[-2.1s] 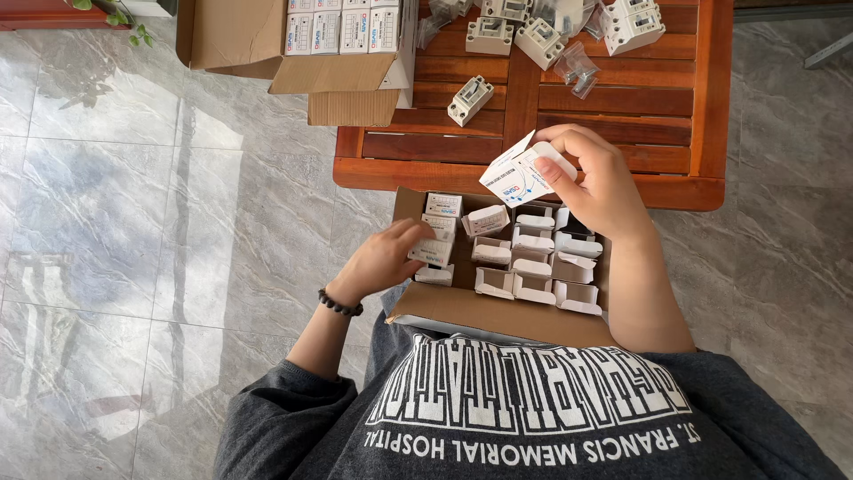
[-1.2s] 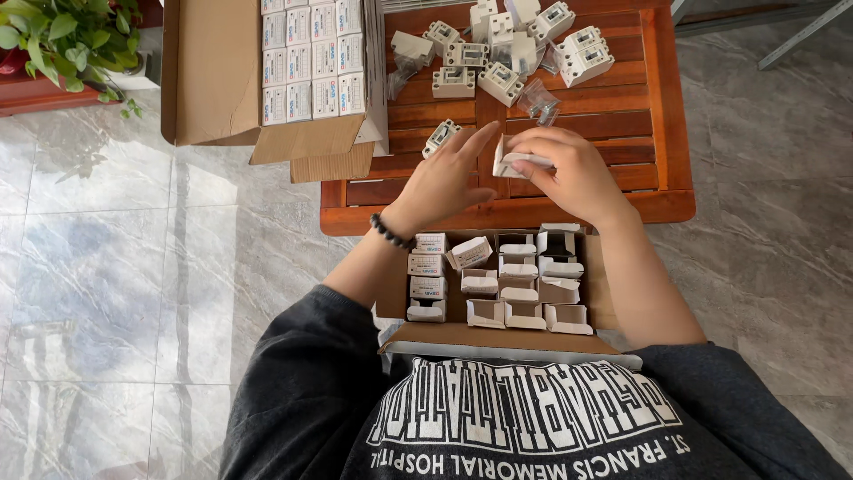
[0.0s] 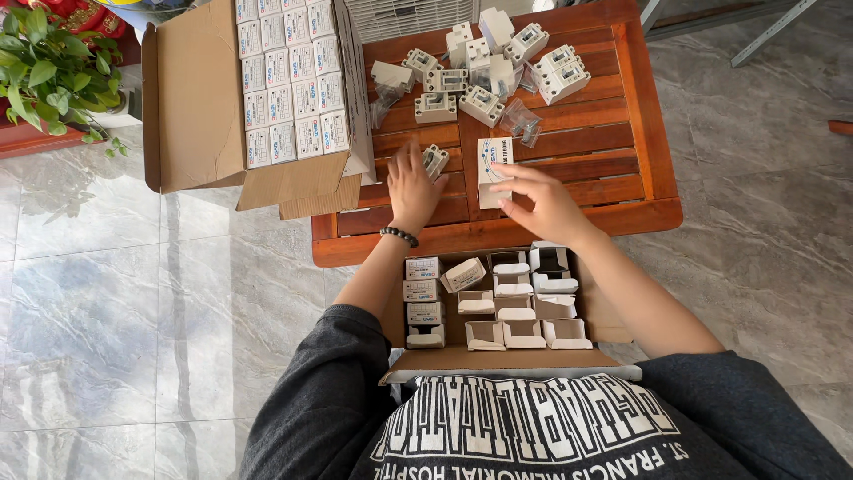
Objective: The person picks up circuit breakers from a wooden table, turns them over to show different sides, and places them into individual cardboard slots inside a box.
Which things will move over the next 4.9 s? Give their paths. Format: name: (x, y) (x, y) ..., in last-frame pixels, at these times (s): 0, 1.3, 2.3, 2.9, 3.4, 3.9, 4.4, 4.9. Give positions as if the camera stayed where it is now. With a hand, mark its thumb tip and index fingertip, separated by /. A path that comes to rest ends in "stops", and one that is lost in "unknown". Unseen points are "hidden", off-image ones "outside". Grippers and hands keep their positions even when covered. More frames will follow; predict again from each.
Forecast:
small white printed product box: (494, 171) (481, 207) stops
white circuit breaker: (433, 161) (520, 140) (517, 164) (493, 184) (513, 172) (528, 169) (491, 155) (492, 175)
left hand: (444, 178)/(414, 139) (496, 174)/(473, 123) (492, 193)/(475, 143) (484, 215)/(463, 162) (471, 195)/(462, 144) (484, 202)/(479, 157) (452, 180)/(457, 149) (450, 192)/(450, 180)
right hand: (500, 202)/(489, 193) (536, 166)/(559, 109) (543, 191)/(572, 128) (506, 199)/(516, 144) (538, 198)/(567, 127) (560, 193)/(585, 139) (523, 188)/(559, 125) (522, 191)/(547, 136)

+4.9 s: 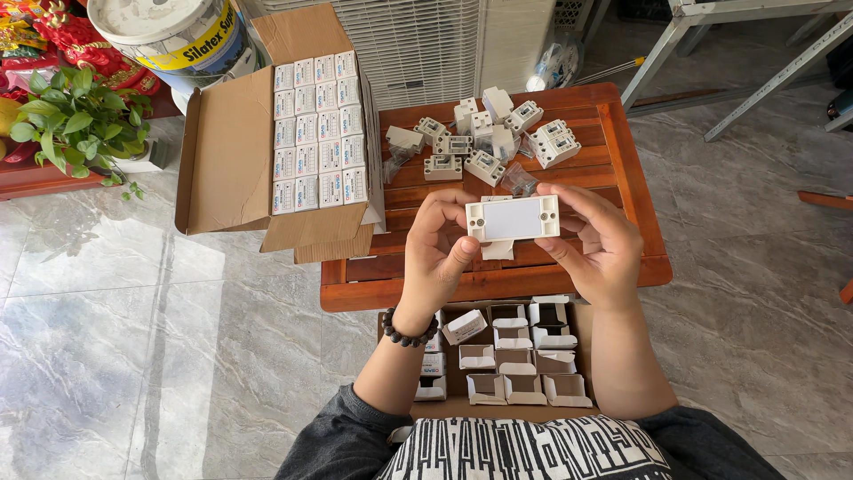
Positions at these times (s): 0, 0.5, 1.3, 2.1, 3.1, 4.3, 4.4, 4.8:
small white printed product box: (497, 247) (497, 247) (497, 247) (497, 247) (491, 242) (479, 243) stops
white circuit breaker: (512, 219) (530, 227) (543, 238) (536, 240) (511, 204) (471, 223) (471, 225) (468, 232)
left hand: (471, 234)/(468, 225) (494, 256)/(488, 237) (511, 260)/(502, 213) (508, 257)/(495, 210) (490, 221)/(476, 187) (468, 226)/(459, 208) (468, 231)/(460, 206) (469, 243)/(466, 208)
right hand: (533, 237)/(554, 190) (579, 222)/(565, 186) (614, 214)/(563, 232) (581, 269)/(572, 232) (495, 240)/(492, 219) (495, 236)/(489, 233) (493, 240)/(490, 230) (487, 247)/(485, 229)

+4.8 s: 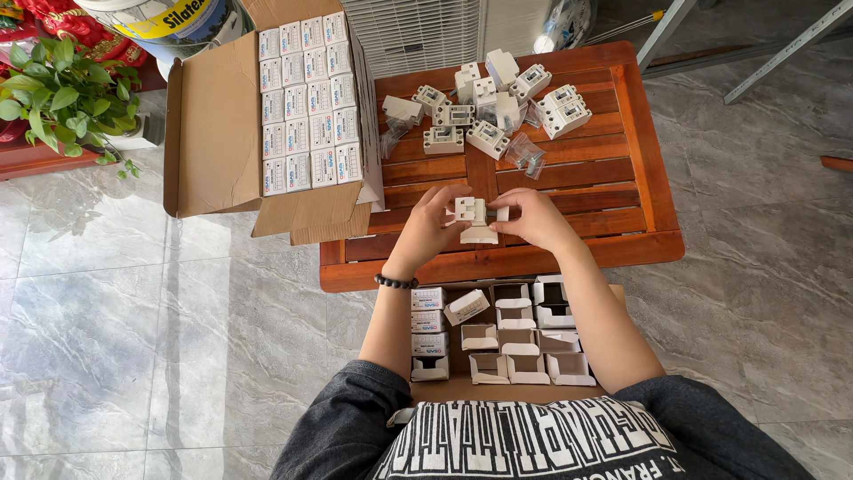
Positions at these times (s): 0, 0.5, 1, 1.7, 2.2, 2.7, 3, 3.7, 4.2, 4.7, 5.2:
small clear bag of screws: (524, 153) (524, 153) (520, 151) (477, 206) (478, 235) (476, 228) (491, 207) (496, 217) (495, 213) (495, 214) (494, 220)
left hand: (471, 224)/(469, 187) (461, 220)/(467, 216) (462, 220)/(470, 214) (489, 226)/(487, 205) (489, 238)/(493, 234) (475, 210)/(476, 211) (483, 233)/(473, 197) (497, 244)/(500, 226) (481, 222)/(479, 220) (479, 213)/(480, 222) (484, 222)/(477, 208)
right hand: (491, 227)/(489, 207) (491, 211)/(489, 206) (510, 176)/(527, 154) (488, 221)/(496, 201) (524, 203)/(487, 194) (478, 232)/(476, 230) (507, 200)/(499, 203) (508, 206)/(500, 204) (504, 206)/(498, 199) (510, 203)/(502, 202) (505, 212)/(508, 205)

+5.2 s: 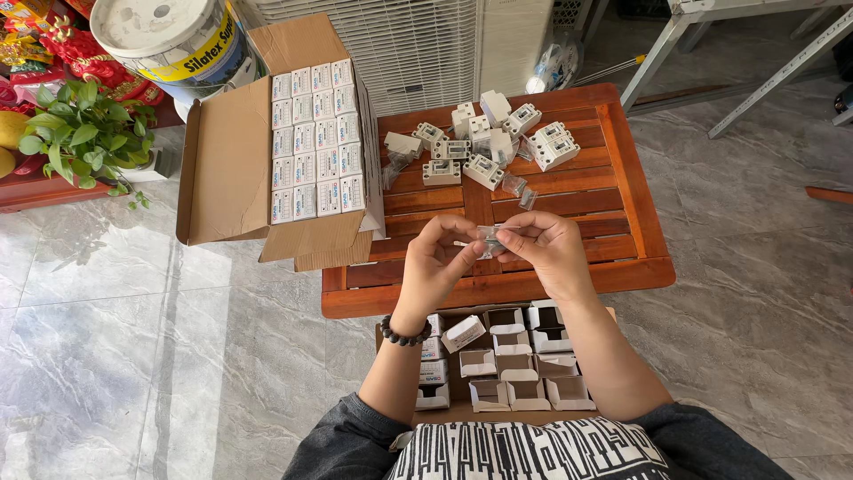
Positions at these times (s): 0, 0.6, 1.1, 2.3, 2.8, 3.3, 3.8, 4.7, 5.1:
small clear bag of screws: (489, 241) (492, 245) (487, 236) (471, 215) (483, 233) hidden hidden hidden hidden
left hand: (480, 244)/(473, 231) (484, 255)/(489, 246) (474, 238)/(475, 232) (462, 216)/(458, 210) (475, 232)/(480, 225) (484, 230)/(481, 224) (470, 270)/(458, 209) (466, 233)/(470, 229) (466, 230)/(471, 227)
right hand: (500, 235)/(503, 229) (498, 239)/(498, 230) (497, 229)/(483, 233) (483, 223)/(483, 234) (487, 253)/(494, 227) (487, 256)/(492, 225) (497, 274)/(492, 212) (489, 233)/(483, 223) (489, 226)/(483, 223)

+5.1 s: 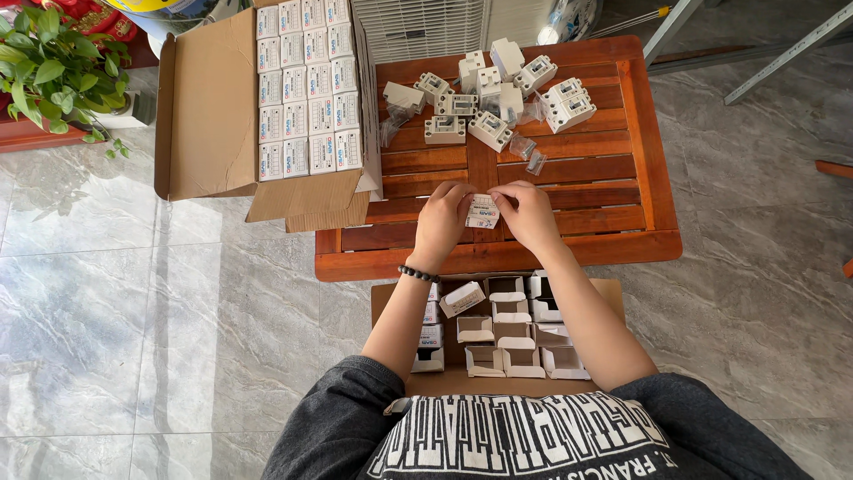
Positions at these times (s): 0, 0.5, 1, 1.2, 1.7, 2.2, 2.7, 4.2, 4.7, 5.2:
small white printed product box: (482, 212) (484, 212) (486, 207) (486, 209) (485, 212) (485, 218) (484, 219) (458, 212) (458, 213) (439, 227)
left hand: (470, 196)/(475, 193) (474, 191)/(472, 191) (476, 186)/(472, 189) (474, 190)/(474, 195) (472, 200)/(474, 199) (472, 207)/(473, 207) (472, 206)/(473, 206) (468, 207)/(466, 194) (476, 215)/(454, 185) (439, 241)/(437, 209)
right hand: (495, 193)/(489, 189) (498, 196)/(493, 195) (495, 188)/(490, 186) (489, 189)/(483, 191) (490, 197)/(483, 193) (484, 206)/(479, 198) (483, 203)/(480, 199) (450, 236)/(469, 197) (456, 238)/(470, 200) (469, 299)/(460, 267)

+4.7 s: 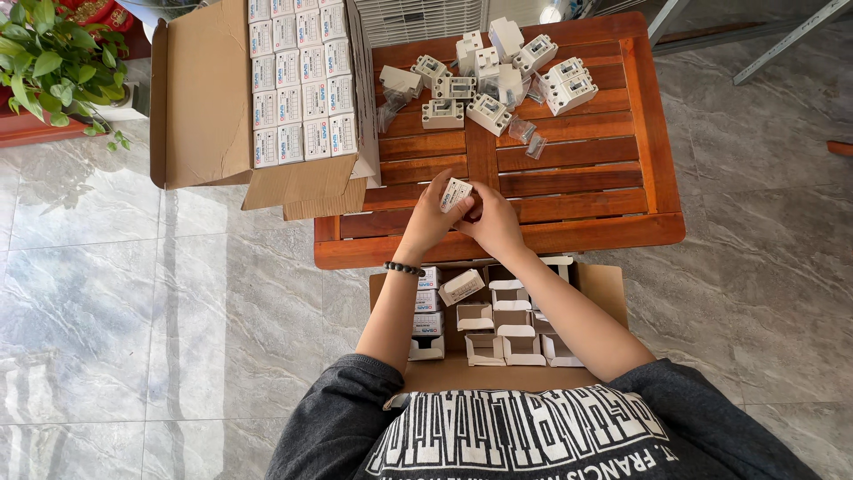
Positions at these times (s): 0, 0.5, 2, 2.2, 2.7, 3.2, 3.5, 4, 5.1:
small white printed product box: (456, 196) (437, 211) (411, 345) (415, 341) (430, 338) (427, 342) (425, 345) stops
small white printed product box: (426, 348) (426, 348) (468, 201) (468, 209) (472, 217) (482, 216) (480, 216) (500, 190) (495, 171)
left hand: (474, 197)/(452, 169) (437, 224)/(435, 192) (398, 358)/(406, 337) (410, 354)/(424, 338) (425, 343)/(437, 342) (457, 343)/(443, 333) (447, 338)/(438, 336) (464, 327)/(482, 322) (501, 187)/(494, 161)
right hand: (454, 221)/(469, 183) (468, 282)/(458, 250) (502, 211)/(509, 218) (499, 212)/(504, 218) (499, 220)/(507, 227) (507, 223)/(511, 228) (506, 221)/(509, 226) (527, 207)/(527, 211) (487, 243)/(494, 229)

